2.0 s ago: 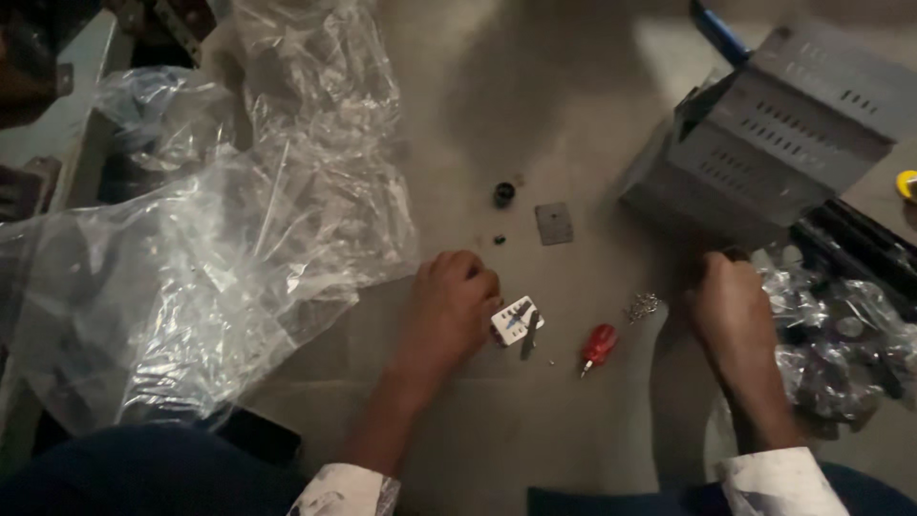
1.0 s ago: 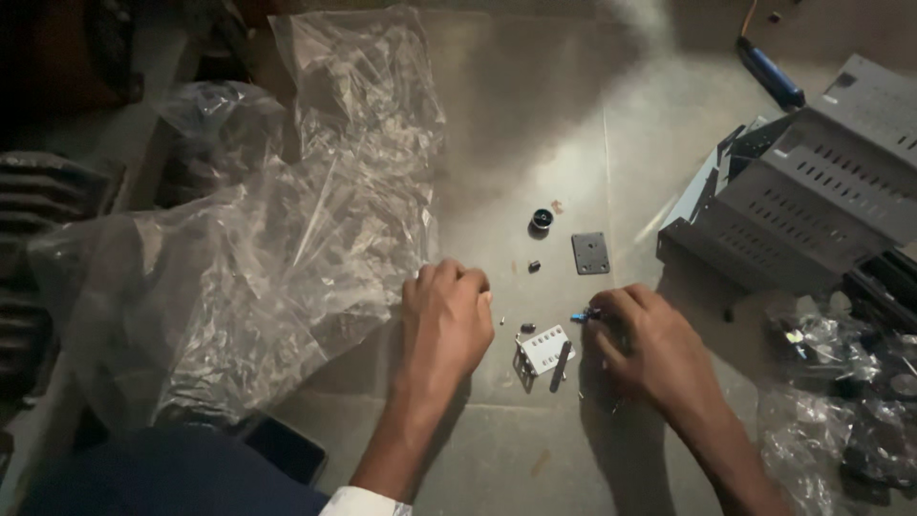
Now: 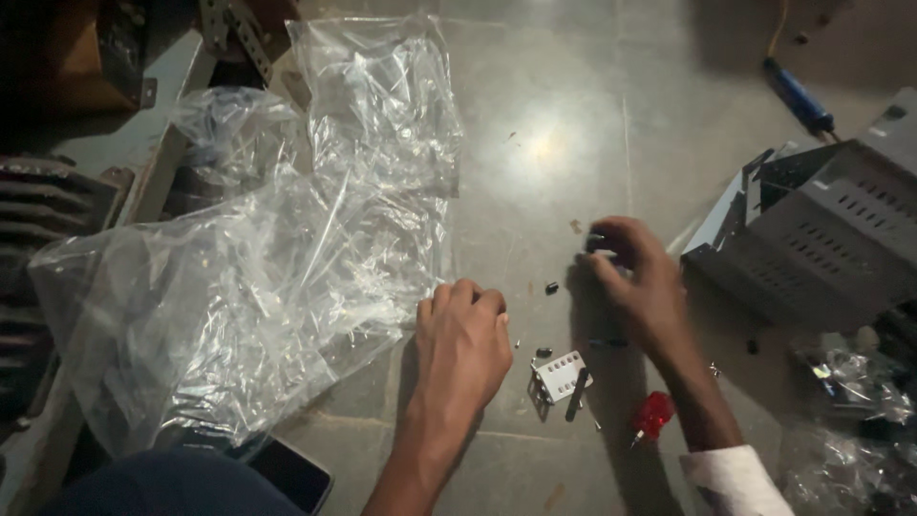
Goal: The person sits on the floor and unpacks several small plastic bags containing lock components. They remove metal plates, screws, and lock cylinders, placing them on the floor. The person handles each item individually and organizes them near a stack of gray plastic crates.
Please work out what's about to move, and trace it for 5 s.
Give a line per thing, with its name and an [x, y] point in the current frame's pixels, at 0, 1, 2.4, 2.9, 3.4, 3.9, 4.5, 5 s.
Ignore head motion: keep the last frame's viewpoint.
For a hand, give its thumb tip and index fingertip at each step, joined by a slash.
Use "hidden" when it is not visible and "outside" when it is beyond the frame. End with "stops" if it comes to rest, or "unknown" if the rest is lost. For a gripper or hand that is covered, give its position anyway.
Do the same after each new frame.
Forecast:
stubby red screwdriver: [652, 417] [652, 417] [652, 417] [652, 417] [635, 438] [668, 457] stops
small black cap: [752, 345] [752, 345] [752, 345] [752, 345] [752, 345] [672, 321] [582, 294] [551, 305]
left hand: [503, 317]/[501, 308] [504, 321]/[499, 311] [507, 321]/[502, 311] [529, 340]/[527, 328] [508, 339]/[505, 330] [511, 336]/[506, 327] [537, 350]/[532, 337] [541, 341]/[531, 332]
right hand: [590, 260]/[595, 229] [591, 254]/[598, 238] [626, 287]/[627, 271] [634, 362]/[631, 347] [628, 420]/[645, 400] [736, 350]/[744, 324] [611, 311]/[617, 284] [585, 389]/[583, 372]

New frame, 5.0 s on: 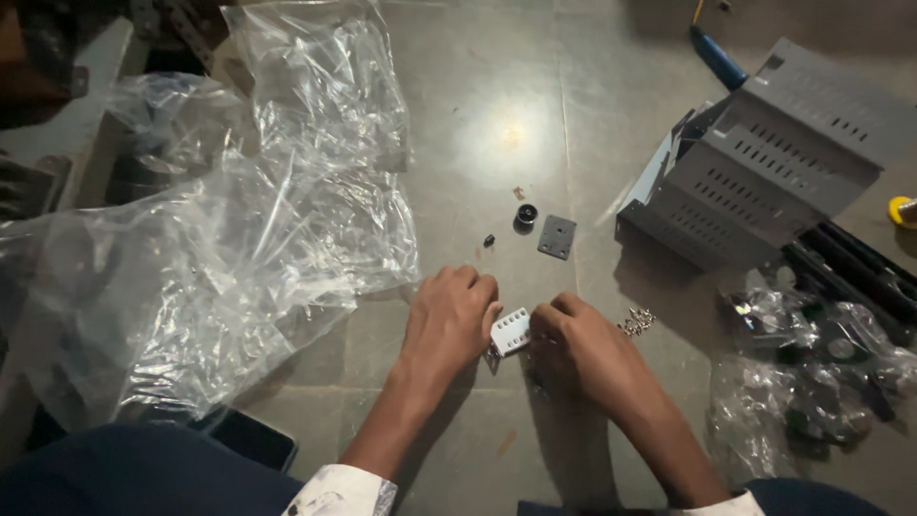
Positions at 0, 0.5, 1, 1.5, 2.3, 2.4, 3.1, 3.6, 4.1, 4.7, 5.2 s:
round black knob: [526, 216] [526, 216] [526, 216] [526, 216] [526, 216] [526, 216] [526, 216] [526, 216] [526, 216] [571, 208] [569, 212]
small black cap: [500, 268] [472, 281] [472, 285] [472, 285] [472, 285] [472, 285] hidden hidden hidden hidden hidden
medium clear plastic bag: [348, 234] [348, 234] [348, 234] [374, 171] [434, 289] [440, 305] [406, 302] [413, 313] [361, 285] [403, 297] [405, 303]
left hand: [497, 306]/[488, 299] [464, 273]/[465, 267] [318, 243]/[251, 207] [320, 205]/[320, 195] [448, 346]/[425, 317] [397, 315]/[393, 313] [313, 294]/[307, 294] [316, 294]/[305, 298] [242, 286]/[240, 292] [287, 288]/[284, 295] [292, 288]/[289, 297]
right hand: [540, 347]/[538, 331] [568, 373]/[560, 359] [595, 341]/[606, 335] [560, 299]/[566, 274] [460, 346]/[458, 338] [454, 350]/[458, 345] [513, 310]/[511, 287] [493, 292]/[487, 271] [586, 225]/[573, 224] [582, 190]/[560, 210] [612, 189]/[566, 199]

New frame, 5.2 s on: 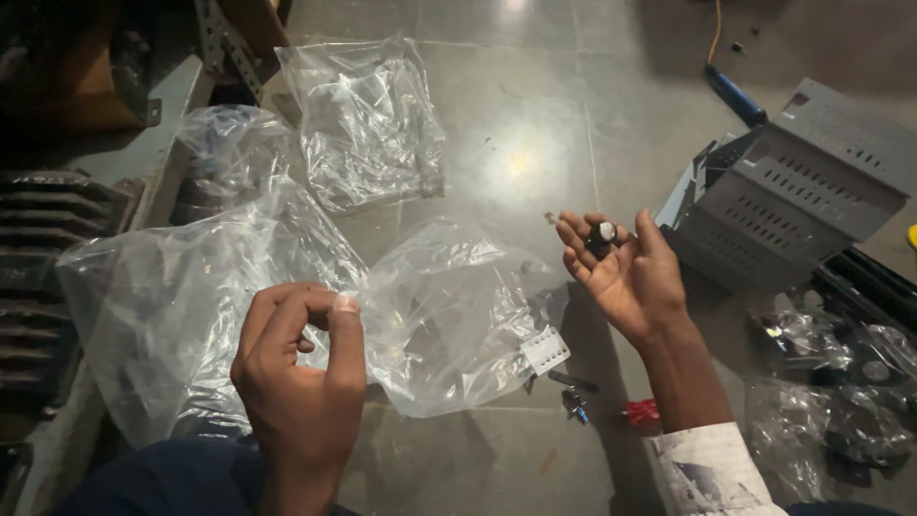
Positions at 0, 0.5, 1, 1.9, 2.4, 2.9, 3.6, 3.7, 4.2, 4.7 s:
dark gray plate with holes: [588, 258] [588, 258] [588, 258] [580, 255] [573, 255] [564, 255] [407, 302] [424, 281] [452, 232] [472, 197]
medium clear plastic bag: [451, 318] [474, 328] [470, 302] [472, 336] [476, 338] [473, 336] [431, 264] [437, 247] [523, 198] [529, 202]
left hand: [346, 303]/[342, 311] [384, 313]/[377, 317] [479, 348]/[467, 345] [384, 324]/[377, 335] [389, 320]/[383, 334] [391, 317]/[384, 334] [359, 165]/[379, 190] [354, 87]/[373, 121] [465, 178]/[457, 192] [463, 188]/[453, 222]
right hand: [638, 215]/[593, 224] [538, 267]/[547, 252] [479, 336]/[472, 333] [579, 264]/[587, 239] [545, 290]/[567, 257] [572, 264]/[586, 263] [739, 214]/[727, 206] [838, 216]/[819, 215] [623, 403]/[620, 375] [563, 404]/[568, 372]

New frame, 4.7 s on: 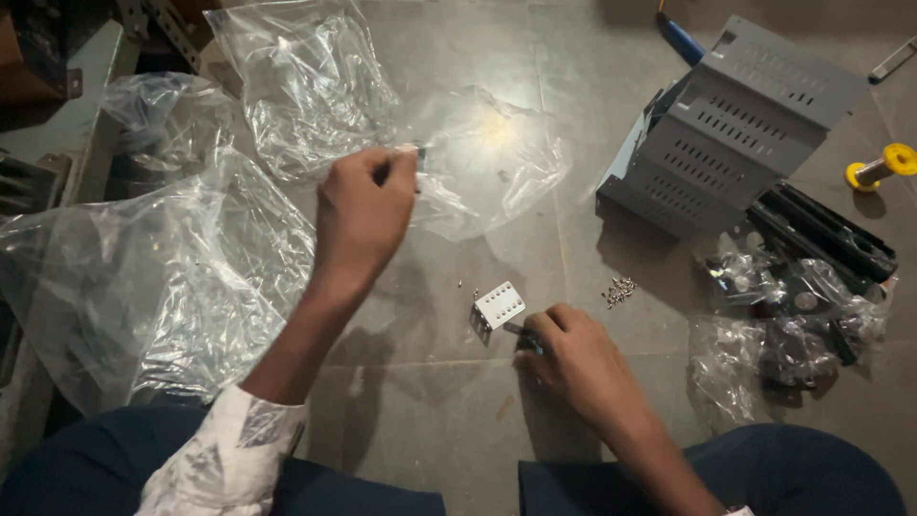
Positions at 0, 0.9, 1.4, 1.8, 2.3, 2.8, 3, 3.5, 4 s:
dark gray plate with holes: [417, 158] [411, 159] [405, 167] [405, 166] [401, 163] [399, 164] [398, 166] [401, 166] [408, 165]
white terminal block: [499, 307] [499, 307] [497, 306] [504, 289] [558, 208] stops
small metal component with blue shaft: [533, 341] [551, 305] [522, 298] hidden hidden hidden [520, 293] [512, 290] [492, 293]
medium clear plastic bag: [476, 161] [445, 172] [459, 172] [433, 162] [410, 157] [418, 158] [422, 157] [430, 158] [442, 159]
left hand: [407, 149]/[403, 185] [352, 168]/[372, 188] [375, 163]/[392, 183] [327, 147]/[346, 166] [297, 139]/[321, 161] [306, 138]/[331, 159] [309, 138]/[332, 159] [322, 140]/[344, 161] [335, 146]/[354, 167]
right hand: [525, 357]/[529, 327] [539, 311]/[534, 306] [521, 313]/[520, 288] [502, 325]/[510, 306] [564, 235]/[569, 225] [517, 314]/[512, 299] [529, 312]/[520, 282] [537, 346]/[519, 279] [486, 330]/[467, 295]

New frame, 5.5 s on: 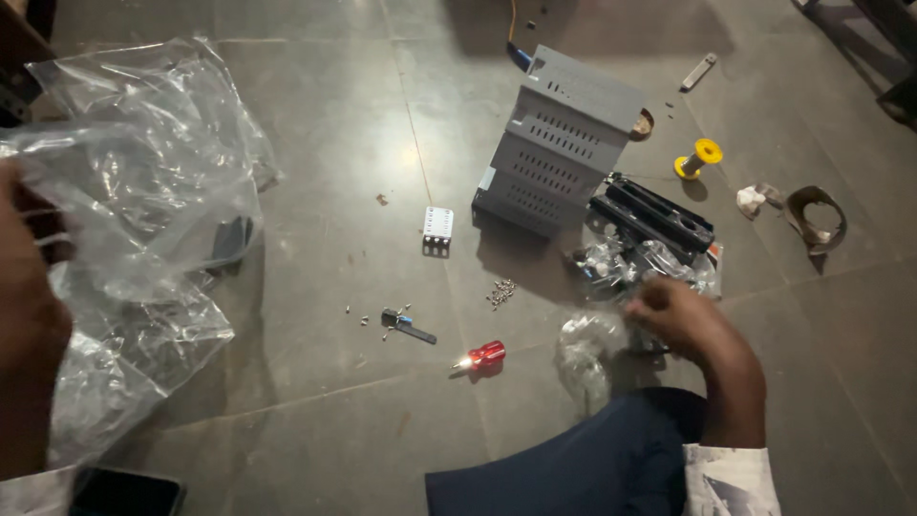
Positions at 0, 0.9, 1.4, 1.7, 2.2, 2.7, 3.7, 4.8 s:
dark gray plate with holes: [229, 245] [236, 244] [238, 250] [243, 246] [211, 272] stops
stubby red screwdriver: [483, 357] [483, 357] [483, 357] [483, 357] [483, 357] [483, 357] hidden [536, 339]
medium clear plastic bag: [158, 208] [305, 302] [315, 298] [273, 291] [188, 352] stops
small clear packet of components: [605, 262] [603, 266] [573, 248] [571, 251] [550, 250] [424, 335] [415, 345] [350, 316]
left hand: [42, 183]/[64, 194] [149, 244]/[99, 197] [325, 343]/[334, 279] [215, 283]/[238, 276] [222, 438]/[188, 376] [414, 336]/[401, 304] [396, 346]/[399, 317] [307, 277]/[323, 290]
right hand: [627, 307]/[638, 301] [612, 266]/[628, 252] [603, 240]/[613, 239] [599, 243]/[605, 240] [575, 243]/[576, 234] [457, 322]/[458, 300] [420, 305]/[418, 310] [535, 353]/[540, 338]

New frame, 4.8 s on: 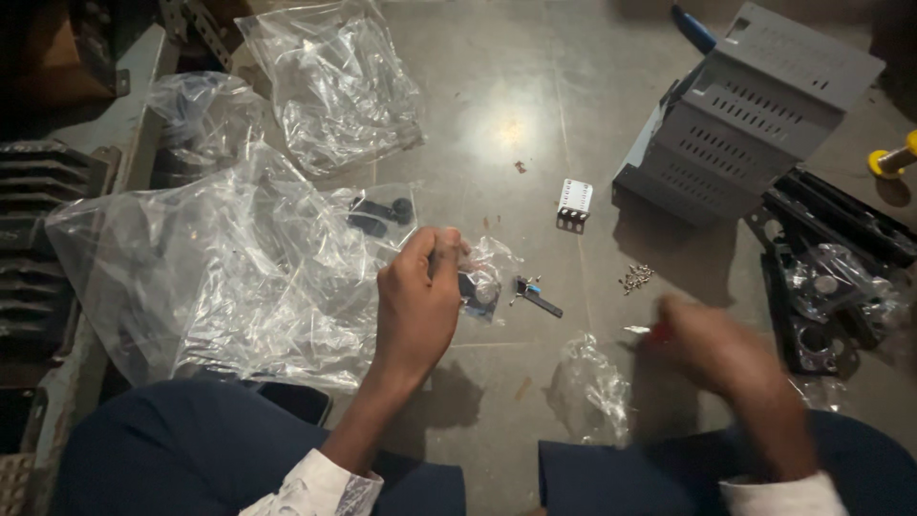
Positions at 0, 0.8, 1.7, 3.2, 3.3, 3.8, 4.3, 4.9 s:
stubby red screwdriver: [655, 334] [548, 304] [604, 262] [592, 318] [589, 324] [530, 385] [579, 381] [576, 332]
small clear packet of components: [483, 277] [522, 303] [569, 293] [530, 323] [532, 325] [489, 312] [441, 282] [519, 306]
left hand: [452, 233]/[461, 248] [512, 275]/[510, 264] [547, 291]/[552, 279] [528, 272]/[521, 277] [529, 272]/[523, 279] [464, 247]/[475, 278] [417, 229]/[436, 245] [495, 251]/[495, 267]
right hand: [652, 348]/[659, 334] [547, 323]/[552, 296] [591, 260]/[611, 247] [550, 320]/[542, 315] [545, 322]/[543, 324] [507, 356]/[520, 353] [528, 360]/[538, 358] [541, 316]/[531, 311]

